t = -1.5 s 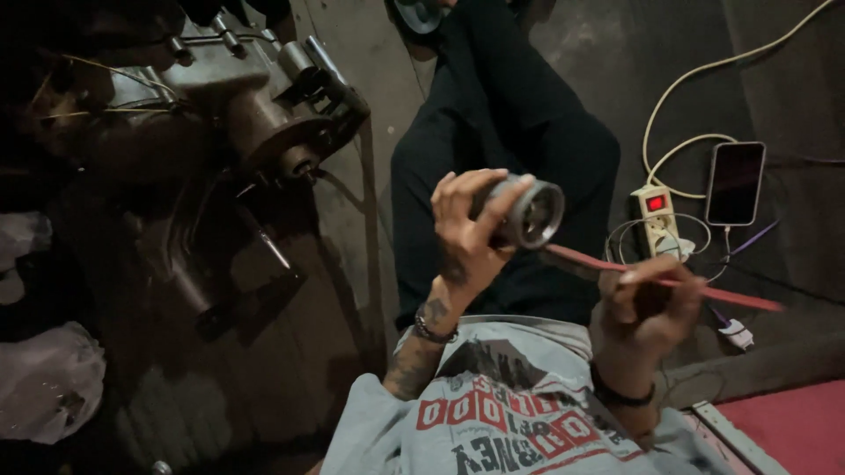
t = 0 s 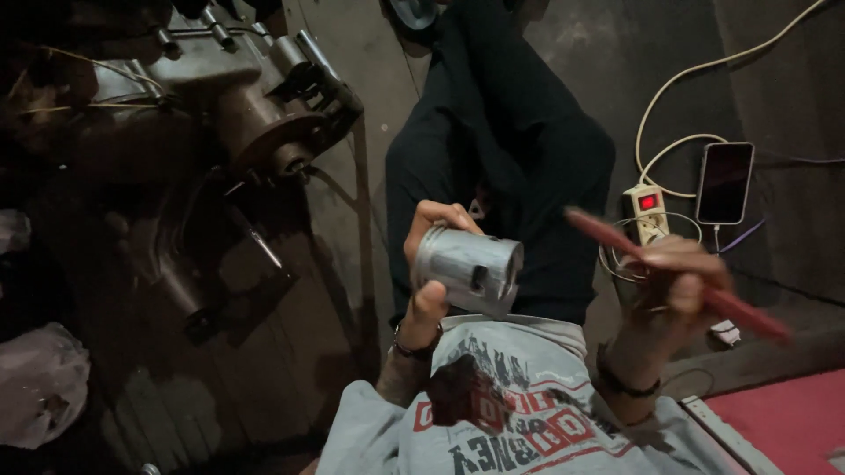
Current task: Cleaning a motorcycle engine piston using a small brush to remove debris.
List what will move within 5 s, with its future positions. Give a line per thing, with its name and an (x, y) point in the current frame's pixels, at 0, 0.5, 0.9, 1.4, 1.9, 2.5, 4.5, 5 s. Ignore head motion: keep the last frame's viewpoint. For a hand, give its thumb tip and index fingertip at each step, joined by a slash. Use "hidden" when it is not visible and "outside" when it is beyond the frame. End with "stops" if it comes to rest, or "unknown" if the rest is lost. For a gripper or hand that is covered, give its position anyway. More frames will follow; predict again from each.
silver metal piston: (470, 268) (471, 255) (422, 254) (441, 255) (448, 255) (466, 273) (461, 264) (484, 277)
small red-handled brush: (677, 274) (610, 281) (638, 277) (635, 281) (666, 301) (682, 287) (654, 308) (628, 322)
left hand: (450, 287)/(464, 225) (447, 270)/(456, 216) (387, 265)/(414, 216) (408, 263)/(435, 215) (460, 297)/(437, 211) (495, 325)/(452, 234) (468, 315)/(445, 219) (482, 331)/(472, 237)
right hand: (678, 283)/(654, 270) (583, 258)/(595, 261) (642, 283)/(639, 275) (646, 285)/(646, 281) (655, 294)/(665, 294) (696, 287)/(690, 279) (662, 338)/(670, 313) (643, 344)/(648, 322)

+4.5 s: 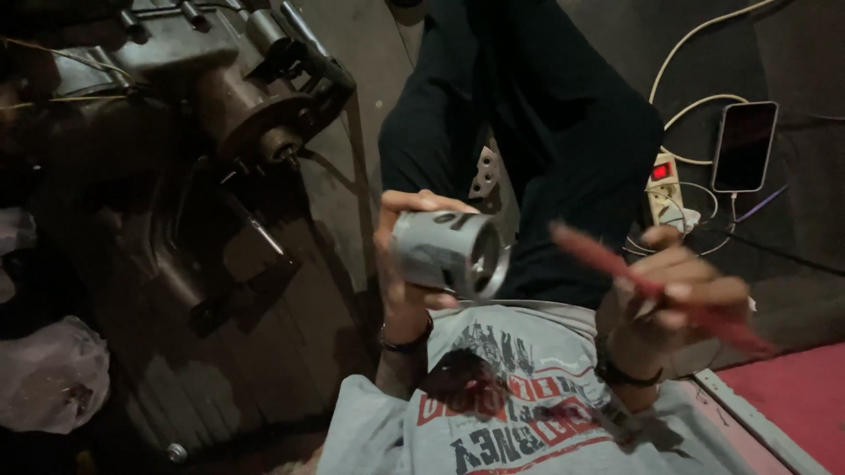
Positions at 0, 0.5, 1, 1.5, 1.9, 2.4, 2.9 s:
silver metal piston: (449, 253) (474, 267) (480, 269) (468, 257) (483, 269) (466, 265) (488, 264)
small red-handled brush: (660, 290) (631, 306) (552, 306) (629, 297) (594, 305) (613, 305) (590, 304)
left hand: (458, 307)/(430, 206) (473, 324)/(460, 224) (415, 279)/(486, 240) (436, 296)/(457, 212) (484, 328)/(467, 229) (466, 317)/(451, 222) (486, 308)/(470, 220)
right hand: (667, 324)/(677, 295) (647, 330)/(653, 306) (574, 319)/(567, 310) (651, 329)/(636, 296) (556, 310)/(546, 281) (580, 313)/(572, 289) (571, 304)/(553, 284)

